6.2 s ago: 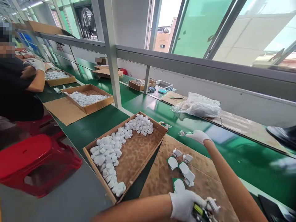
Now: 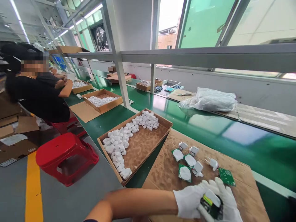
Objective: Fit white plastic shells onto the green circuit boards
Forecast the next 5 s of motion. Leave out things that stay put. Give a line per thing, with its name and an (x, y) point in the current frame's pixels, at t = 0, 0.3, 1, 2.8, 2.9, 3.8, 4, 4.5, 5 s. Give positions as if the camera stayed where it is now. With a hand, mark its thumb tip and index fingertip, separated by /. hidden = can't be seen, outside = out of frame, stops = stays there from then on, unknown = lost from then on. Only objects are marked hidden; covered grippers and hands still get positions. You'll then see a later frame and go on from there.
green circuit board with plug: (211, 207) (216, 157) (162, 116) stops
green circuit board with plug: (190, 161) (190, 161) (194, 161) hidden hidden hidden (203, 191) (210, 205) (208, 205)
white plastic shell: (213, 198) (190, 160) (162, 115) stops
white plastic shell: hidden hidden hidden hidden (133, 132) (150, 142) (203, 165) (205, 180) (207, 196)
left hand: (208, 181)/(222, 197) (210, 185)/(221, 204) (193, 165)/(214, 190) unknown
right hand: (202, 199)/(215, 183) (207, 157)/(215, 141) (191, 159)/(192, 151) (133, 131)/(134, 128) (135, 133)/(135, 130) (147, 145)/(148, 144) (204, 163)/(206, 157) (198, 200)/(204, 184) (198, 204)/(203, 182)

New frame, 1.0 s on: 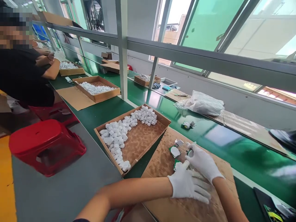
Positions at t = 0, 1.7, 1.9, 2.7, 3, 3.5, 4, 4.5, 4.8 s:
green circuit board with plug: (189, 157) hidden hidden hidden (198, 182) (210, 195) stops
white plastic shell: hidden hidden (133, 126) (155, 137) (203, 160) (202, 173) (201, 186) stops
right hand: (187, 155)/(188, 148) (133, 124)/(134, 122) (135, 126)/(135, 123) (153, 140)/(153, 138) (205, 159)/(205, 154) (193, 189)/(199, 176) (193, 193)/(198, 175) (191, 191)/(197, 175) (192, 192)/(204, 174)

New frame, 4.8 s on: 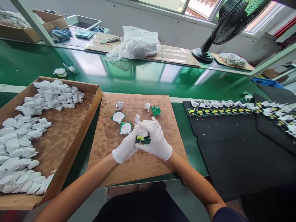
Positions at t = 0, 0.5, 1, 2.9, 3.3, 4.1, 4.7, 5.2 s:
green circuit board with plug: (143, 139) (143, 141) (143, 141) hidden (81, 76) stops
green circuit board with plug: (126, 128) (126, 128) (126, 128) (126, 128) (126, 128) (133, 123) (136, 131) (137, 133)
left hand: (140, 126)/(148, 125) (145, 129)/(148, 134) (149, 135)/(147, 140) (141, 125)/(145, 140) (145, 132)/(145, 149) (124, 122)/(130, 126) (130, 124)/(137, 125) unknown

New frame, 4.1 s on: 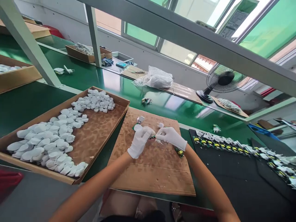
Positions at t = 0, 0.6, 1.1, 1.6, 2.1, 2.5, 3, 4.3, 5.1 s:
green circuit board with plug: (151, 136) (153, 143) (152, 145) (152, 146) (149, 139) (142, 135) (141, 136) (144, 140) (150, 143)
green circuit board with plug: (167, 131) (167, 131) (167, 131) (167, 131) (167, 131) (167, 131) (167, 131) (181, 115) (159, 107)
green circuit board with plug: (179, 152) (179, 152) (179, 152) (179, 152) (179, 152) (179, 152) (182, 150) (186, 115) (171, 108)
white plastic shell: hidden hidden hidden (107, 94) (149, 112) (156, 160) (159, 156) stops
right hand: (156, 136)/(158, 137) (116, 104)/(113, 96) (104, 95)/(100, 92) (105, 91)/(106, 91) (148, 113)/(150, 111) (158, 164)/(155, 163) (184, 154)/(185, 149) (174, 119)/(180, 116) (170, 137)/(169, 131)

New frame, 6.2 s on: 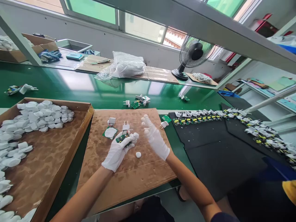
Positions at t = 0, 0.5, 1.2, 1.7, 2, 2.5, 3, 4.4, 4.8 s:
green circuit board with plug: (123, 139) (128, 141) (122, 139) (129, 145) (132, 146) (134, 149) (138, 151) (134, 149) (136, 150)
green circuit board with plug: (185, 98) (149, 100) (92, 102) stops
white plastic shell: (135, 136) (139, 138) (132, 134) (135, 139) (137, 142) hidden hidden (134, 145) (134, 144)
left hand: (132, 136)/(130, 132) (136, 135)/(136, 134) (130, 134)/(129, 132) (133, 137)/(136, 137) (130, 133)/(138, 139) (133, 137)/(138, 137) (139, 143)/(141, 142) (132, 138)/(137, 142) (138, 142)/(135, 148)

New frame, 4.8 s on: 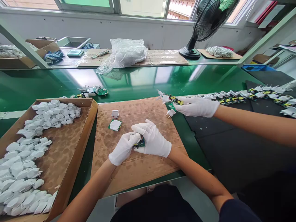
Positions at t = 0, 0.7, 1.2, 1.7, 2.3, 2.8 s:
left hand: (140, 134)/(139, 140) (133, 127)/(143, 128) (140, 133)/(141, 137) (142, 137)/(142, 138) (140, 136)/(142, 135) (134, 127)/(141, 127)

